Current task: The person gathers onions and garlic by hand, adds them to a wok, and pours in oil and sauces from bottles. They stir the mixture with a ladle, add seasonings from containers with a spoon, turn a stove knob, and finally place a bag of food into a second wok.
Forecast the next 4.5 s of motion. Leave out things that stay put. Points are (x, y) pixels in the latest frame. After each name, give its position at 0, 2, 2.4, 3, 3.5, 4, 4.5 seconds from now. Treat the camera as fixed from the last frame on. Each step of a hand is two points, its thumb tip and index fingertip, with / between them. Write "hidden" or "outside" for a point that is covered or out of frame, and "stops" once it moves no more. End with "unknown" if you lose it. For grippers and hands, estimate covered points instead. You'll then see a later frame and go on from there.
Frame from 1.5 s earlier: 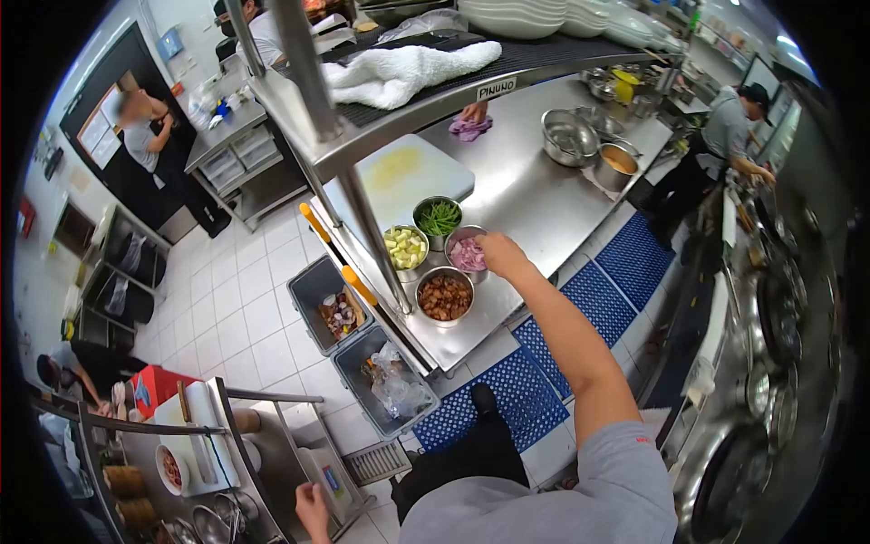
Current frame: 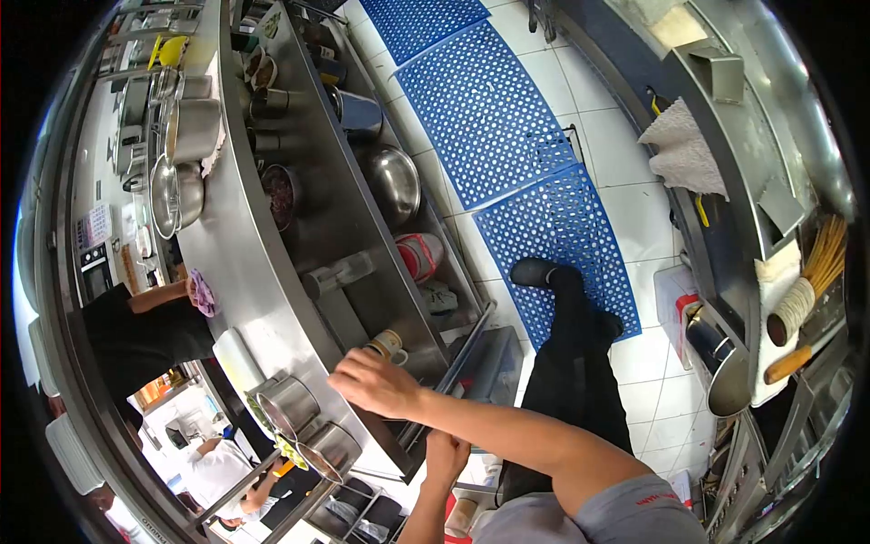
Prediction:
handful of sliced red onions: hidden hidden (344, 189) (756, 484) hidden (770, 513) (775, 513)
left hand: (470, 431)/(466, 420) (308, 311)/(285, 295) (305, 313)/(279, 300) (323, 359)/(292, 351) (622, 453)/(611, 442) (733, 539)/(733, 533) unknown
right hand: (342, 392)/(343, 386) (280, 193)/(281, 187) (326, 182)/(321, 182) (755, 520)/(772, 500) unknown

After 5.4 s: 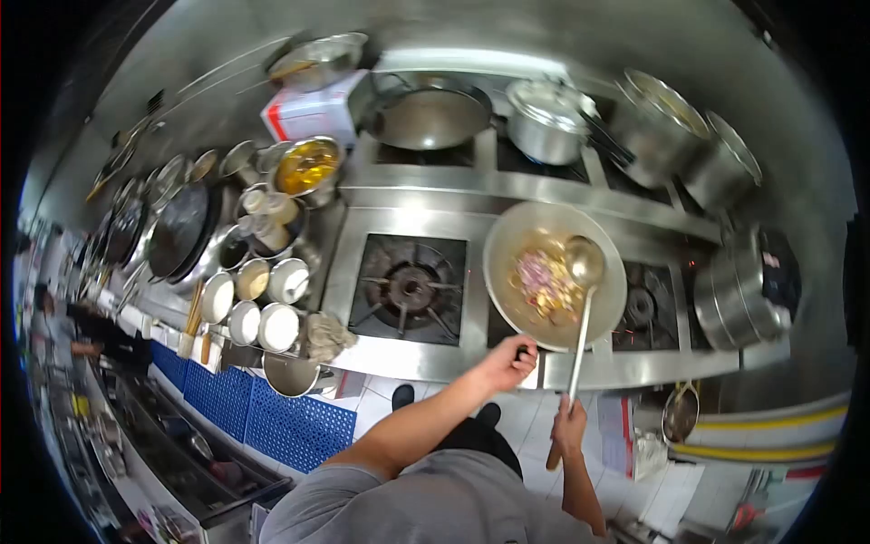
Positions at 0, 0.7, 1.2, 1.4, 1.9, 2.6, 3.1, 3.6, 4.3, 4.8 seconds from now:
steel ladle with wooden handle: (580, 344) (318, 192) (286, 190) (296, 193) (287, 194) (336, 175) (572, 332) (570, 359) (600, 352) (560, 370)
left hand: (531, 339)/(528, 347) (245, 353)/(264, 348) (194, 354)/(212, 347) (196, 349)/(213, 342) (197, 353)/(212, 343) (265, 347)/(285, 342) (466, 376)/(463, 361) (509, 350)/(495, 335) (504, 359)/(491, 342) (327, 282)/(320, 279)
right hand: (565, 396)/(563, 409) (319, 213)/(329, 210) (286, 198)/(287, 203) (294, 210)/(299, 211) (286, 202)/(285, 206) (356, 195)/(330, 193) (570, 369)/(563, 364) (579, 416)/(588, 405) (588, 389)/(598, 383) (561, 419)/(571, 408)

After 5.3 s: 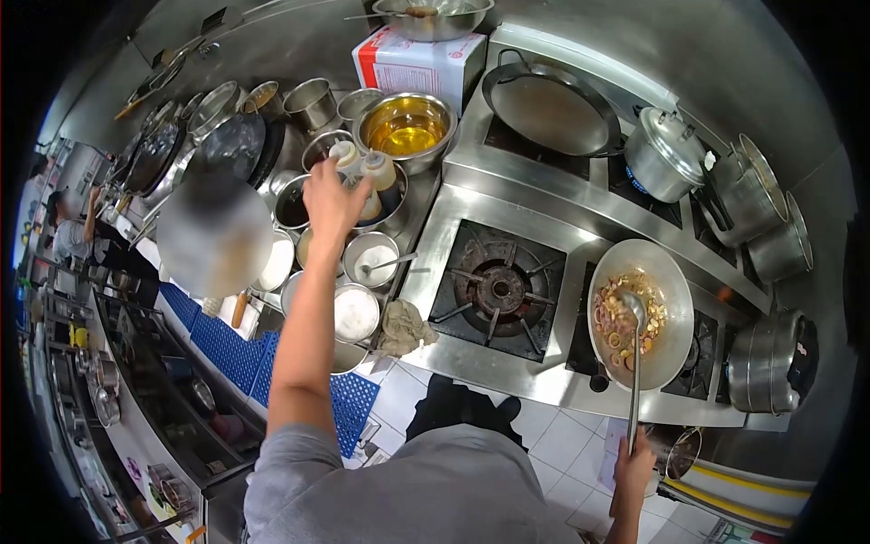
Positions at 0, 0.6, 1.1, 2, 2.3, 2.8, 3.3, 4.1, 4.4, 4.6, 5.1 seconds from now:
steel ladle with wooden handle: (636, 388) (651, 365) (668, 403) (691, 374) (684, 372) (709, 393) (697, 387) (647, 419) (652, 388) (644, 398) (651, 387)
squeeze bottle of tan sauce: (379, 171) (386, 136) (393, 102) (549, 330) (577, 325) (574, 289) (578, 308) (545, 302) (600, 288) (575, 245) (384, 132)
left hand: (369, 183)/(337, 160) (383, 178)/(371, 152) (412, 106)/(386, 78) (605, 351)/(607, 314) (617, 375)/(628, 343) (609, 337)/(614, 311) (612, 351)/(618, 325) (587, 339)/(598, 301) (609, 308)/(598, 265) (593, 264)/(561, 217) (403, 124)/(362, 106)
right hand: (627, 440)/(638, 427) (637, 400)/(649, 391) (653, 442)/(661, 435) (689, 410)/(693, 398) (684, 400)/(682, 392) (705, 426)/(703, 416) (694, 417)/(694, 405) (638, 468)/(645, 457) (639, 423)/(652, 412) (633, 444)/(644, 431) (638, 429)/(648, 421)

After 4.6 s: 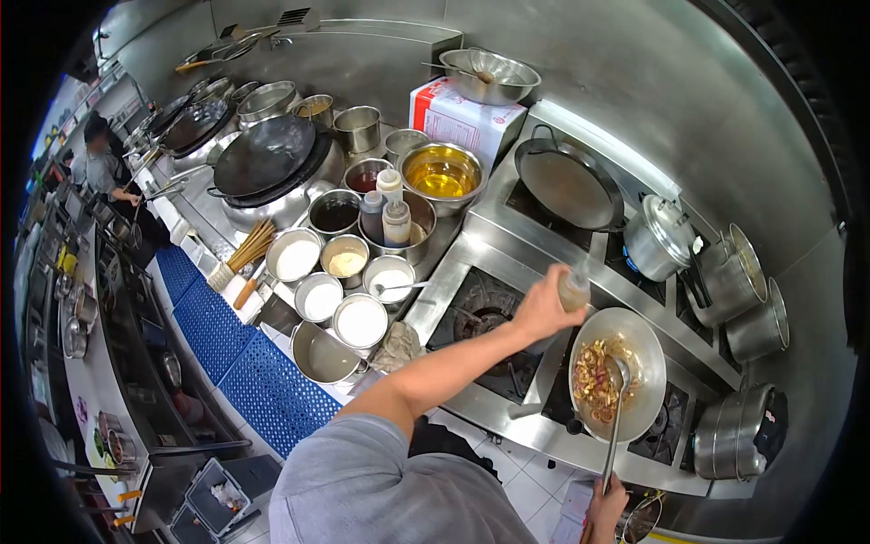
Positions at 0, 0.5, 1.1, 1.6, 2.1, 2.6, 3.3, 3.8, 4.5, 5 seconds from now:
steel ladle with wooden handle: (613, 442) (621, 434) (605, 439) (613, 413) (609, 468) (652, 427) (663, 448) (663, 454) (666, 450) (677, 452)
squeeze bottle of tan sauce: (571, 295) (433, 171) (424, 211) stops
squeeze bottle of dark sauce: (372, 215) (372, 215) (372, 215) (374, 213) (359, 166) (579, 312) (609, 390) (615, 332) (607, 373) (630, 399)
left hand: (585, 309)/(565, 269) (453, 168)/(423, 144) (424, 199)/(412, 188) (382, 230)/(364, 203) (370, 160)/(346, 147) (583, 322)/(583, 287) (604, 419)/(615, 399) (619, 361)/(626, 341) (600, 404)/(610, 386) (629, 418)/(636, 403)
right hand: (600, 483)/(611, 472) (605, 470)/(616, 464) (595, 493)/(606, 484) (603, 447)/(614, 440) (609, 514)/(619, 500) (643, 456)/(648, 446) (653, 481)/(658, 469) (648, 488)/(653, 477) (659, 481)/(659, 471) (673, 481)/(671, 470)

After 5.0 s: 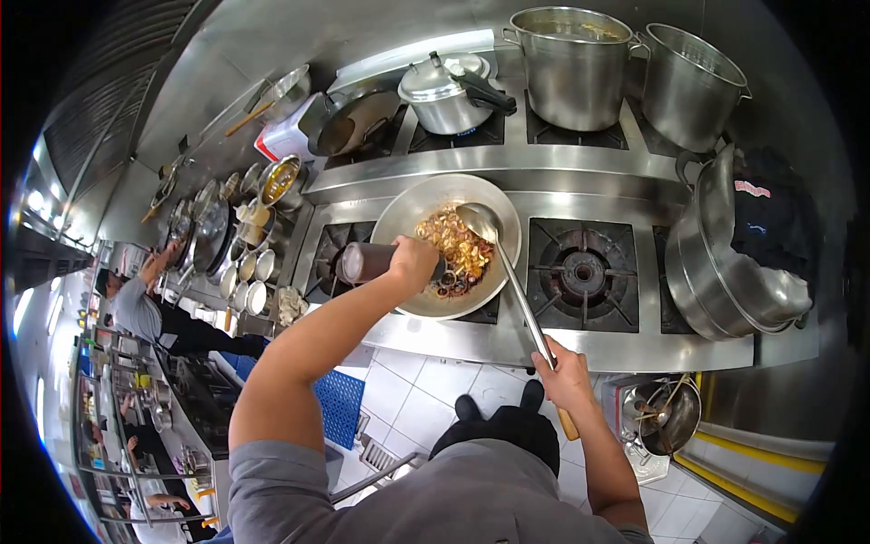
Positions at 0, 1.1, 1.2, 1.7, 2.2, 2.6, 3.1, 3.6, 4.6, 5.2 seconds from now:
steel ladle with wooden handle: (526, 309) (537, 297) (538, 298) (539, 294) (522, 302) (514, 304) (531, 310) (538, 312) (469, 308) (485, 286)
squeeze bottle of dark sauce: (381, 262) (352, 262) (351, 277) (399, 260) (361, 231) (334, 274) (376, 293) (386, 269) (345, 303) (354, 292)
left hand: (416, 283)/(416, 264) (380, 281)/(380, 260) (382, 294)/(383, 275) (437, 277)/(432, 255) (392, 228)/(389, 216) (365, 287)/(365, 266) (416, 288)/(411, 282) (419, 263)/(415, 256) (377, 288)/(372, 284) (385, 282)/(383, 277)
right hand: (536, 357)/(539, 340) (552, 338)/(553, 322) (552, 335)/(553, 320) (549, 337)/(553, 319) (530, 351)/(534, 336) (524, 350)/(528, 334) (543, 353)/(544, 336) (551, 358)/(552, 341) (490, 337)/(492, 334) (508, 319)/(511, 307)

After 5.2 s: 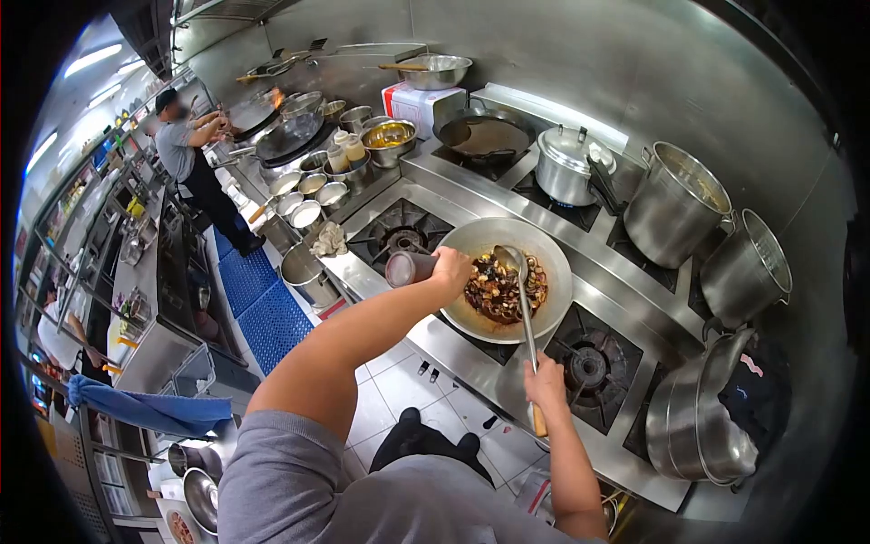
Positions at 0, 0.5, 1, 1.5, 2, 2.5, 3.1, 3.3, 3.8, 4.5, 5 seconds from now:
steel ladle with wooden handle: (527, 329) (528, 347) (444, 332) (445, 328) (455, 332) (453, 320) (279, 220) (212, 257) (211, 242) (254, 196) (240, 197)
squeeze bottle of dark sauce: (421, 268) (412, 249) (403, 215) (290, 139) (322, 139) (325, 155) stops
small metal spoon: hidden hidden (333, 195) (333, 195) (333, 195) (333, 195) (333, 195) (333, 195) (318, 185) (329, 177) (304, 169)
left hand: (452, 277)/(451, 271) (439, 271)/(437, 243) (403, 223)/(397, 207) (298, 132)/(292, 135) (330, 141)/(321, 142) (316, 165)/(315, 162) (267, 264)/(277, 262) (218, 278)/(220, 282) (205, 258)/(207, 264) (248, 207)/(249, 214) (232, 205)/(235, 213)
right hand: (531, 365)/(536, 357) (520, 383)/(533, 373) (422, 365)/(439, 358) (416, 356)/(436, 356) (422, 359)/(443, 357) (420, 344)/(431, 346) (267, 280)/(275, 277) (316, 211)/(326, 209) (323, 188)/(326, 187) (342, 174)/(340, 176) (309, 170)/(309, 169)

